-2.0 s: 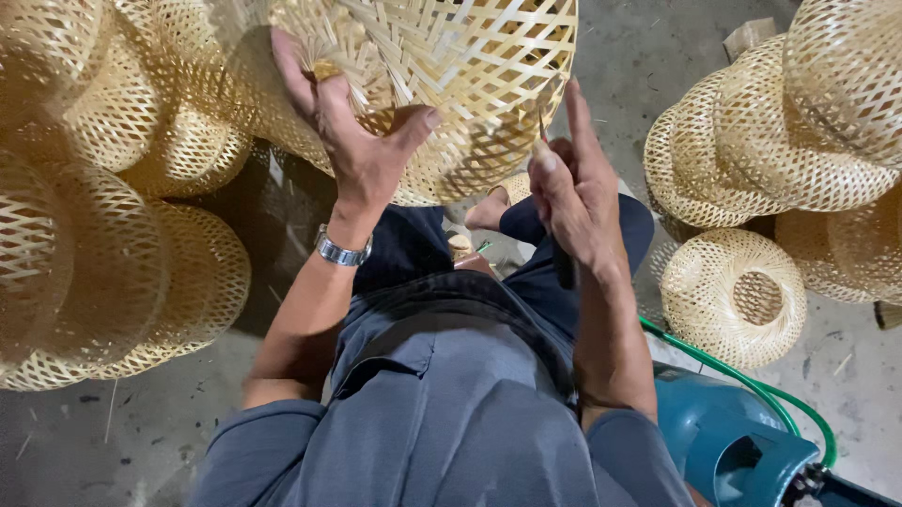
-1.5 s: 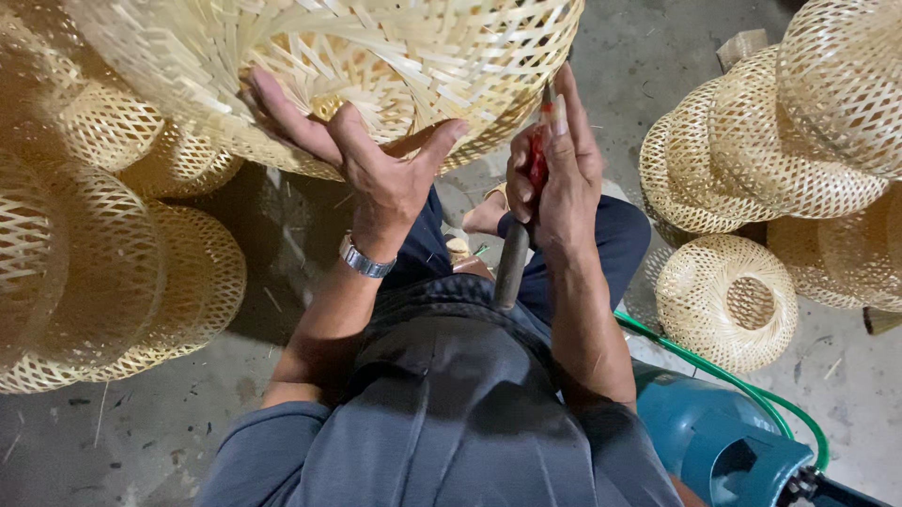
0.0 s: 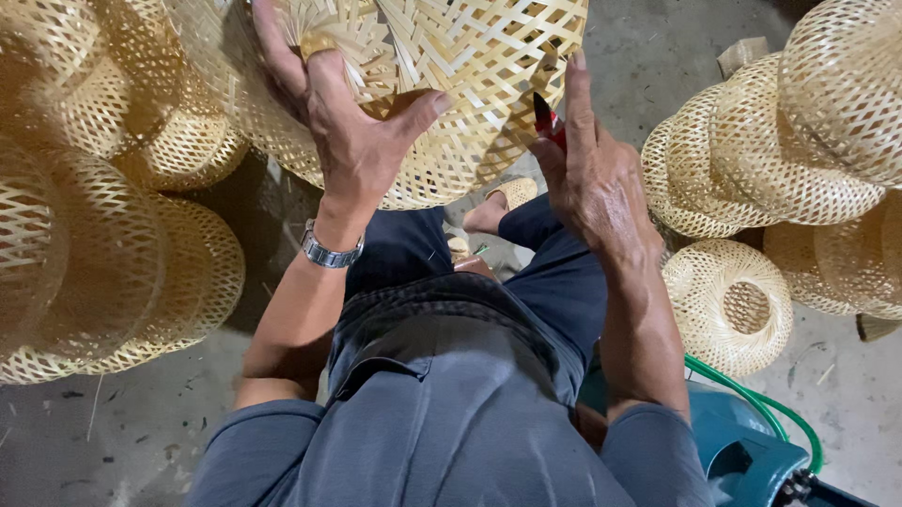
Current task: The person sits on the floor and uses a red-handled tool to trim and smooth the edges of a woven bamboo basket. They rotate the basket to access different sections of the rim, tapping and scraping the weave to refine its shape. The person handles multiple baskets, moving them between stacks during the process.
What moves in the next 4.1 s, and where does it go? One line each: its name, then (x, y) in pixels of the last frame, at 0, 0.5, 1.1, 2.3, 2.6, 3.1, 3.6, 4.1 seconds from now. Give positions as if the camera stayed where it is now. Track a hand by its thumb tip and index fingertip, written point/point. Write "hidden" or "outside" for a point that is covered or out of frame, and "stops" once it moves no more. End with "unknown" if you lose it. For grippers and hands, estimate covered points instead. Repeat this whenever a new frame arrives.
woven bamboo basket: (381, 56) (385, 60) (393, 67) (417, 71) (413, 74) (422, 84) (381, 56) (378, 61)
red-handled knife: (558, 138) (559, 139) (543, 209) (562, 186) (559, 185) (584, 203) (484, 253) (562, 210)
left hand: (447, 105)/(352, 47) (446, 101)/(330, 18) (437, 100)/(341, 39) (425, 123)/(360, 97) (424, 125)/(360, 97) (435, 140)/(376, 113) (468, 111)/(383, 91) (469, 123)/(386, 90)
right hand: (534, 147)/(587, 63) (541, 146)/(589, 59) (468, 215)/(450, 163) (547, 131)/(599, 67) (544, 128)/(581, 72) (585, 137)/(611, 95) (450, 225)/(458, 218) (552, 157)/(607, 109)

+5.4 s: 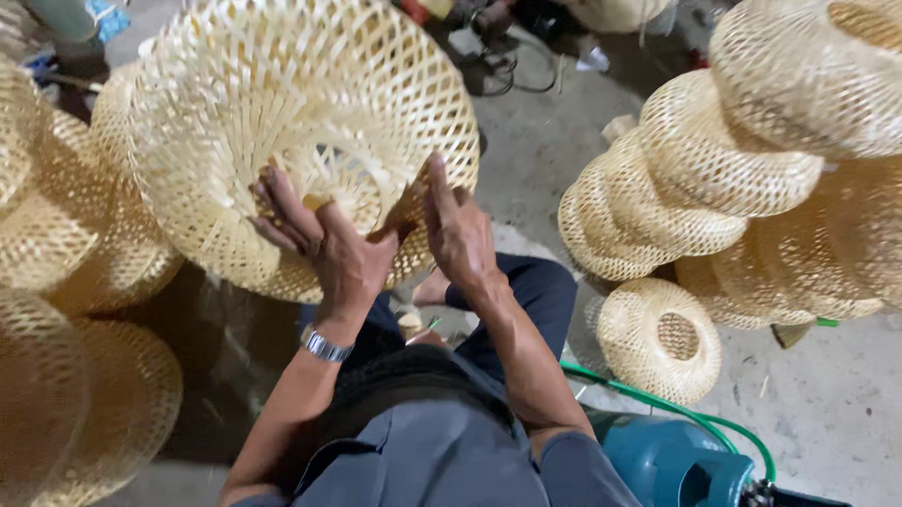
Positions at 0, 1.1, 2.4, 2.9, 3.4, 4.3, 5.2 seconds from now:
woven bamboo basket: (303, 144) (335, 147) (378, 173) hidden hidden (344, 168) (370, 160)
red-handled knife: (451, 225) (546, 252) (512, 216) (498, 220) (532, 221) (507, 232) (502, 292)
left hand: (396, 217)/(333, 202) (377, 221)/(313, 193) (388, 164)/(347, 121) unknown
right hand: (429, 200)/(439, 156) (570, 182)/(563, 189) (476, 210)/(473, 177) (475, 216)/(467, 184) (494, 203)/(500, 169) (449, 229)/(443, 173) (508, 233)/(487, 237)

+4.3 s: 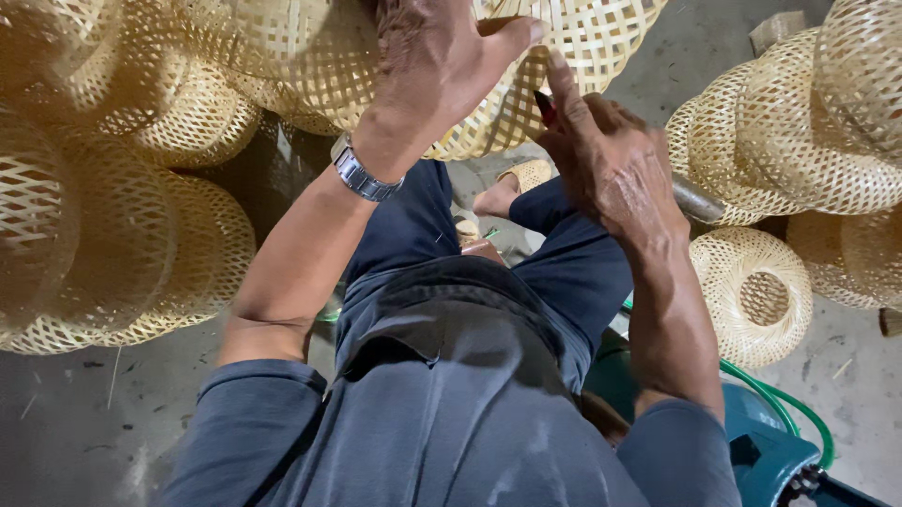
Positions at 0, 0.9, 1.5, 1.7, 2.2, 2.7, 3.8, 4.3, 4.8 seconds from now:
woven bamboo basket: (423, 35) (455, 30) (475, 41) (479, 38) (479, 37) (452, 31) (458, 26) (446, 11) (451, 34)
red-handled knife: (620, 158) (574, 225) (568, 208) (575, 180) (577, 188) (585, 154) (625, 147) (613, 134) (601, 140)
left hand: (515, 35)/(520, 16) outside outside outside outside outside outside outside (436, 71)/(349, 30)
right hand: (540, 140)/(557, 59) (600, 156)/(573, 157) (588, 144)/(581, 104) (602, 130)/(608, 60) (584, 117)/(592, 67) (553, 130)/(597, 78) (619, 86)/(617, 56) (596, 83)/(595, 81) (584, 92)/(585, 86)

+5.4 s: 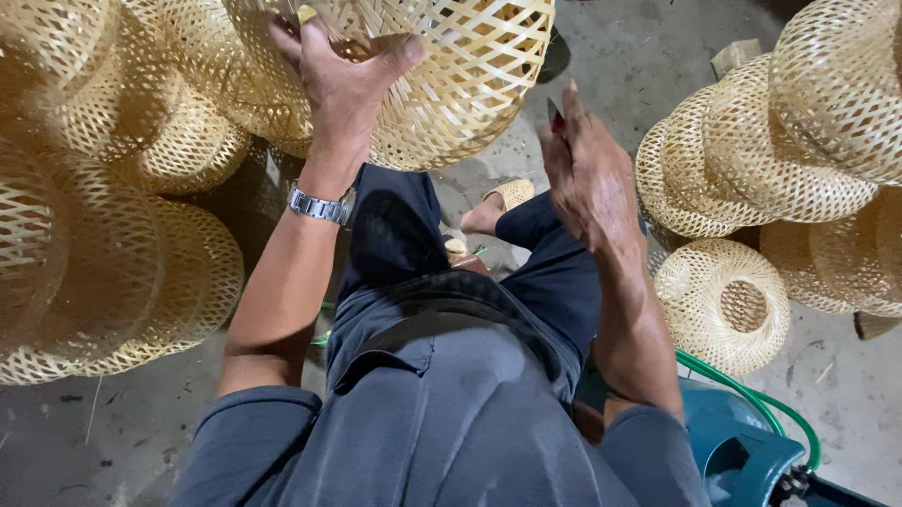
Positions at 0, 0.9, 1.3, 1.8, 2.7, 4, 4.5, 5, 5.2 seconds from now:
woven bamboo basket: (395, 49) (387, 36) outside outside (437, 27) (456, 50) (455, 51) outside (410, 2)
red-handled knife: (568, 138) (613, 165) (601, 173) (515, 205) (581, 157) (529, 178) (530, 178) (536, 232) (511, 258)
left hand: (414, 58)/(315, 9) (425, 57)/outside (424, 41)/(341, 18) (418, 2)/outside (358, 15)/(382, 14) (352, 25)/(386, 13) (352, 14)/(382, 16) outside outside
right hand: (546, 138)/(574, 82) (542, 140)/(586, 58) (535, 131)/(524, 74) (455, 210)/(424, 165) (544, 124)/(569, 82) (472, 177)/(495, 107) (475, 177)/(504, 118) (534, 174)/(526, 174) (508, 207)/(493, 204)

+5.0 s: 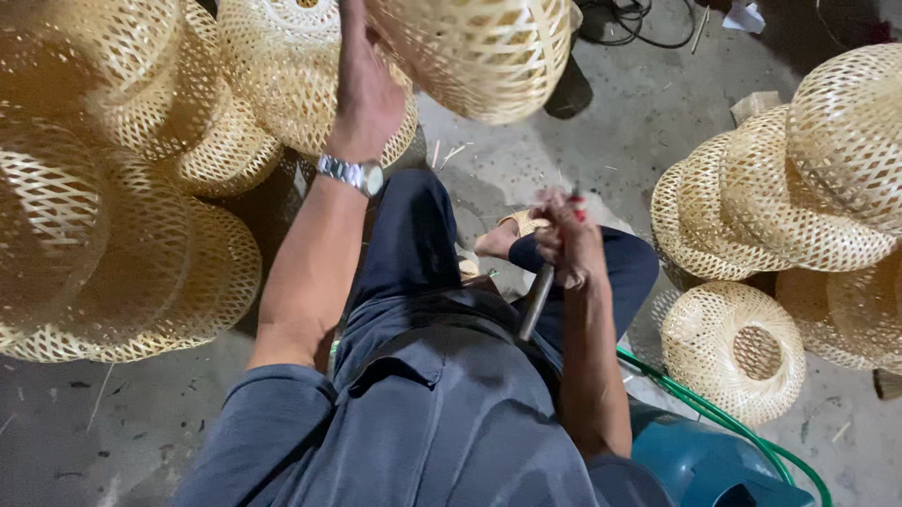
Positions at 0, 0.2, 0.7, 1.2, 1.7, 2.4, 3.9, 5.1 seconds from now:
woven bamboo basket: (472, 39) (450, 40) (471, 63) (472, 58) (444, 46) (443, 57) hidden (414, 80)
red-handled knife: (552, 261) (526, 285) (563, 239) (589, 201) (574, 208) (588, 170) (592, 216) (568, 221)
left hand: (345, 8)/(357, 3) (375, 22)/(398, 26) (378, 8)/(368, 26) (401, 10)/(390, 19) (428, 23)/(393, 31) (461, 63)/(407, 41) unknown
right hand: (554, 205)/(547, 204) (526, 235)/(511, 231) (554, 195)/(547, 187) (578, 153)/(578, 137) (563, 161)/(559, 152) (587, 112)/(595, 89) (534, 152)/(547, 99) (524, 150)/(536, 108)

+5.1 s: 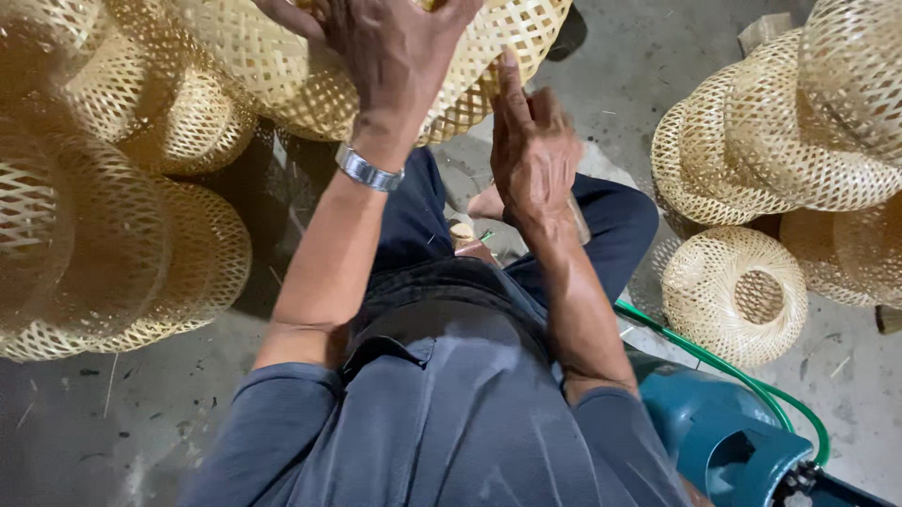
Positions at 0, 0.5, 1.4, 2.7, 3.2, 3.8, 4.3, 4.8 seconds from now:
woven bamboo basket: (369, 31) (367, 49) (423, 23) (409, 10) (443, 42) (446, 46) stops
red-handled knife: (552, 180) (538, 182) (534, 149) (576, 81) (616, 155) (601, 124) (625, 162) (587, 130)
left hand: outside (455, 6)/outside outside outside outside outside (418, 6)/outside (402, 10)/outside
right hand: (500, 104)/(508, 53) (494, 117)/(496, 71) (517, 125)/(556, 70) (551, 80)/(602, 16) (552, 119)/(546, 76) (570, 117)/(618, 42) (555, 123)/(552, 67) (553, 129)/(593, 51)

